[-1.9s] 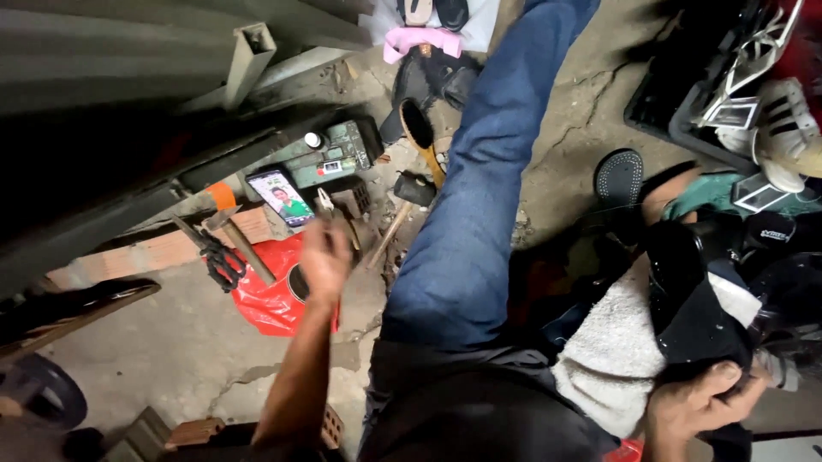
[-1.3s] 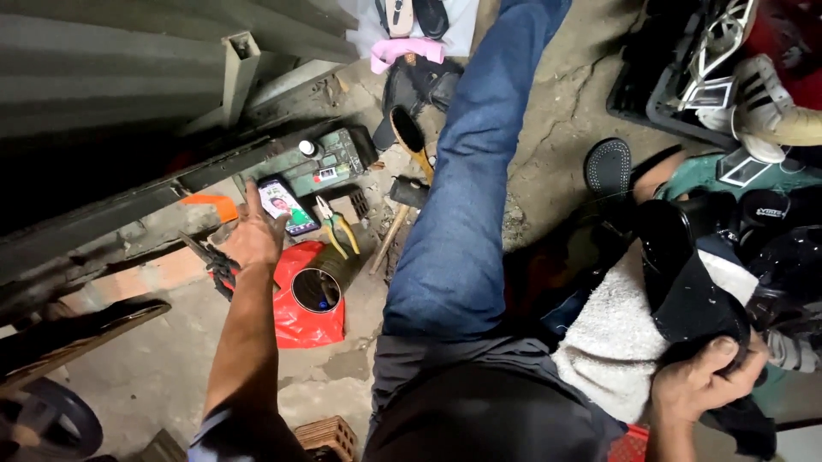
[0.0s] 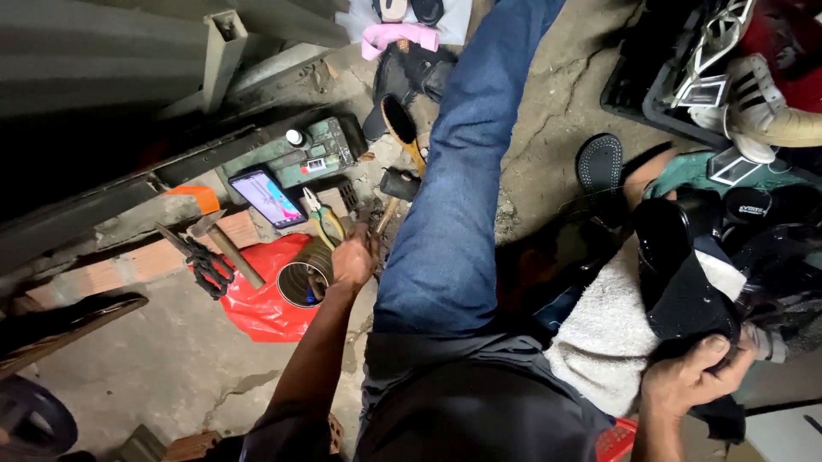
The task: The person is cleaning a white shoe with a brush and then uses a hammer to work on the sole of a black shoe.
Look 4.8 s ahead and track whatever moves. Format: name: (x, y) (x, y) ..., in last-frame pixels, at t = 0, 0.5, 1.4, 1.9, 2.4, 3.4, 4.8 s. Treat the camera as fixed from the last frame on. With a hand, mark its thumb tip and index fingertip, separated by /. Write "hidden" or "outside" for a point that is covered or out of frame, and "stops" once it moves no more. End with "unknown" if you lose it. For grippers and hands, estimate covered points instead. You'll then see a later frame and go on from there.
rubber mallet with wooden handle: (398, 190) (398, 190) (396, 194) (442, 246) (638, 360) (591, 328) (528, 252)
black heeled sandal: (682, 280) (680, 278) (655, 294) (634, 316) (669, 309) (571, 270) (600, 314)
left hand: (377, 234)/(368, 225) (394, 226)/(376, 208) (397, 224)/(380, 202) (425, 309)/(424, 299) (576, 398)/(582, 347) (552, 382)/(553, 339) (504, 336)/(510, 293)
right hand: (722, 340)/(722, 327) (724, 336)/(731, 312) (699, 356)/(705, 335) (673, 365)/(696, 345) (666, 374)/(702, 355) (606, 329)/(628, 301) (615, 343)/(639, 320)

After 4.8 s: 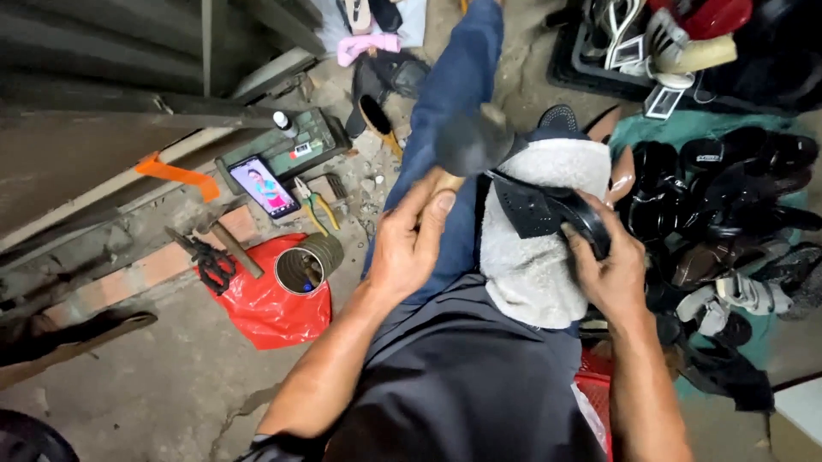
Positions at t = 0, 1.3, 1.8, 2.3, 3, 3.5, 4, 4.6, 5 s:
rubber mallet with wooden handle: (467, 148) (553, 209) (501, 221) (450, 189) (446, 191) (446, 191) (446, 191) (446, 191) (454, 186)
black heeled sandal: (546, 208) (589, 201) (581, 203) (575, 197) (600, 203) (613, 210) stops
left hand: (447, 200)/(450, 168) (510, 240)/(517, 215) (466, 245)/(468, 225) (425, 223)/(418, 203) (254, 188)/(228, 159) (248, 179)/(236, 163) (236, 188)/(228, 167) (415, 236)/(396, 203) (435, 222)/(427, 202)
right hand: (564, 233)/(578, 204) (594, 251)/(604, 226) (592, 256)/(599, 229) (592, 255)/(600, 226) (609, 276)/(626, 239) (614, 283)/(640, 244) (618, 285)/(641, 245) (603, 294)/(638, 245) (617, 264)/(651, 246)

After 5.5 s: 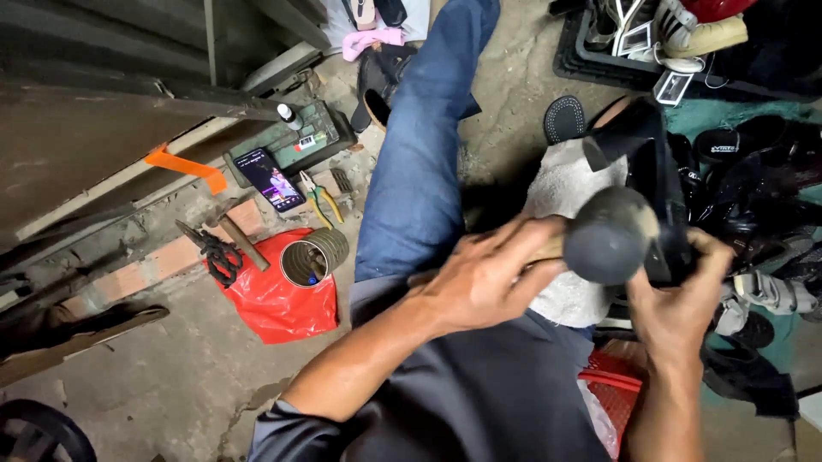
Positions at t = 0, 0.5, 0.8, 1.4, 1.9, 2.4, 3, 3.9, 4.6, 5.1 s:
rubber mallet with wooden handle: (601, 237) (618, 218) (594, 218) (611, 171) (599, 165) (612, 154) (611, 155) (620, 171) (637, 180) (635, 171)
black heeled sandal: (652, 186) (620, 175) (628, 204) (640, 221) (632, 226) (633, 226) (634, 224) (636, 228) stops
left hand: (558, 266)/(563, 226) (584, 245)/(584, 203) (574, 232)/(576, 220) (600, 197)/(604, 169) (593, 187)/(589, 160) (590, 188)/(592, 156) (590, 194)/(589, 167) (594, 204)/(594, 169) (605, 210)/(612, 174) (605, 207)/(607, 169)
right hand: (625, 253)/(681, 238) (616, 257)/(649, 227) (611, 263)/(639, 250) (625, 272)/(648, 256) (623, 283)/(647, 266) (618, 278)/(648, 262) stops

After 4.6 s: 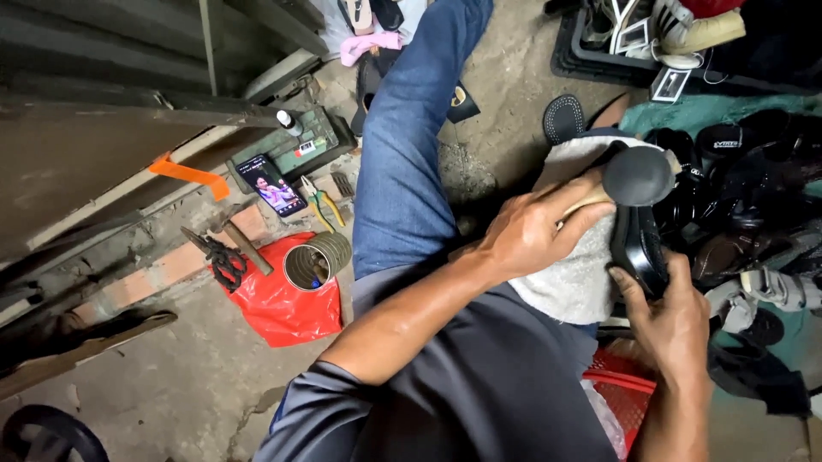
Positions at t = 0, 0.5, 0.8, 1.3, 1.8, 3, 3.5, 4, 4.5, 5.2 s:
rubber mallet with wooden handle: (632, 178) (631, 170) (635, 180) (626, 184) (620, 171) (627, 180) (646, 202) (649, 190) (635, 177) (629, 161)
black heeled sandal: (636, 228) (638, 227) (640, 233) (640, 232) (636, 224) (647, 223) (674, 219) (670, 225) (664, 219) (660, 220)
left hand: (600, 210)/(607, 174) (600, 206)/(602, 169) (602, 211)/(609, 170) (595, 216)/(596, 179) (589, 206)/(595, 173) (595, 212)/(595, 176) (603, 229)/(607, 180) (609, 223)/(606, 173) (597, 214)/(596, 166) (590, 200)/(588, 154)
right hand: (617, 274)/(650, 260) (617, 273)/(650, 261) (618, 274)/(652, 259) (620, 277)/(654, 259) (623, 274)/(653, 250) (645, 278)/(655, 233) (688, 268)/(675, 227) (680, 277)/(661, 229) (678, 276)/(659, 232) (682, 278)/(657, 236)

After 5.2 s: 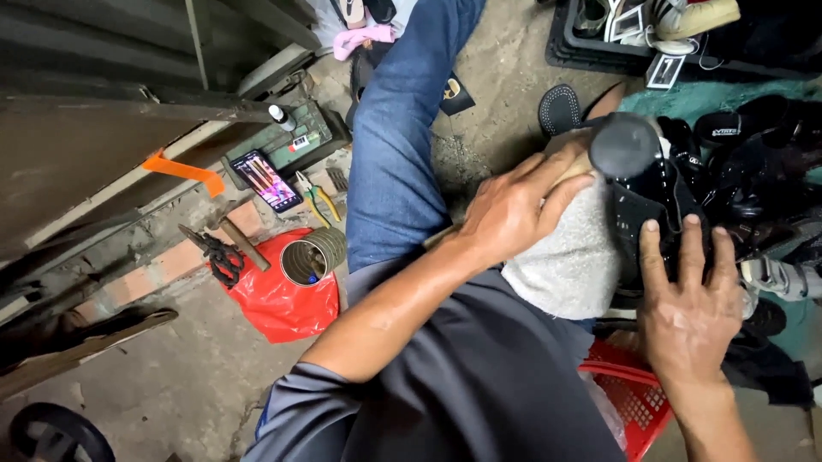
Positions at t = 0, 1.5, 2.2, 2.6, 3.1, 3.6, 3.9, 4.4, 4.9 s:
rubber mallet with wooden handle: (619, 148) (664, 130) (644, 154) (629, 159) (655, 152) (655, 174) (645, 185) (629, 188) (603, 147)
black heeled sandal: (652, 208) (652, 207) (639, 222) (636, 237) (656, 197) (629, 189) (621, 179) (622, 181) (645, 206)
left hand: (580, 188)/(578, 141) (621, 172)/(621, 126) (606, 194)/(604, 144) (590, 198)/(588, 154) (613, 192)/(616, 141) (611, 212)/(619, 158) (604, 217)/(614, 167) (588, 215)/(597, 172) (570, 183)/(574, 143)
right hand: (675, 266)/(649, 224) (671, 262)/(645, 224) (623, 269)/(674, 239) (619, 190)/(636, 136) (706, 179)/(726, 171) (683, 201)/(672, 197) (694, 203)/(675, 202) (670, 218)/(677, 204) (684, 239)/(685, 228)

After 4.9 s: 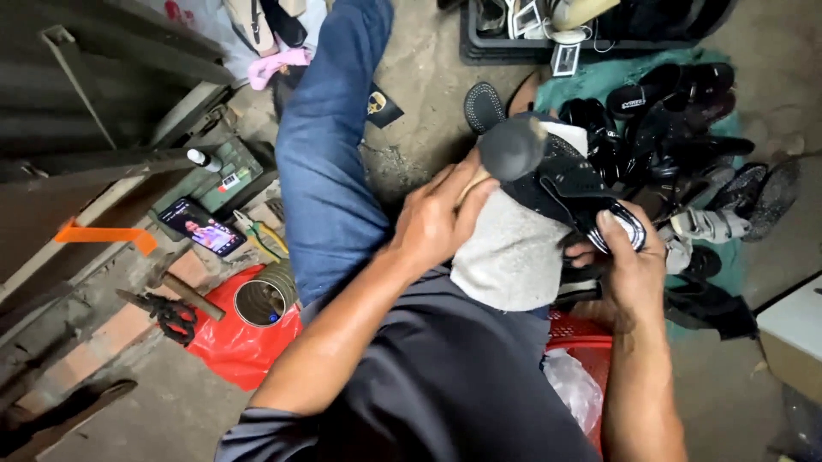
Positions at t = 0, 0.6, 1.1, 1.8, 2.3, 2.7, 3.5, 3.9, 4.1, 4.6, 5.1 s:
rubber mallet with wooden handle: (509, 150) (539, 139) (527, 137) (509, 153) (524, 178) (521, 180) (524, 182) (522, 177) (528, 181) (543, 179) (561, 195)
black heeled sandal: (565, 193) (564, 185) (563, 189) (560, 189) (566, 195) (564, 187) (603, 169) (569, 174) (569, 173) (561, 163) (567, 160)
left hand: (487, 188)/(484, 150) (509, 177)/(504, 143) (501, 177)/(497, 136) (489, 188)/(484, 157) (499, 212)/(495, 176) (499, 217)/(497, 185) (500, 216)/(495, 182) (500, 210)/(499, 176) (503, 215)/(500, 180) (512, 212)/(510, 173) (525, 218)/(524, 178)
right hand: (603, 218)/(603, 207) (582, 216)/(583, 213) (601, 223)/(597, 226) (610, 230)/(607, 250) (604, 227)/(599, 249) (604, 226)/(598, 244) (639, 220)/(633, 215) (555, 238)/(566, 224) (555, 237)/(566, 229) (528, 236)/(558, 209) (542, 222)/(584, 198)

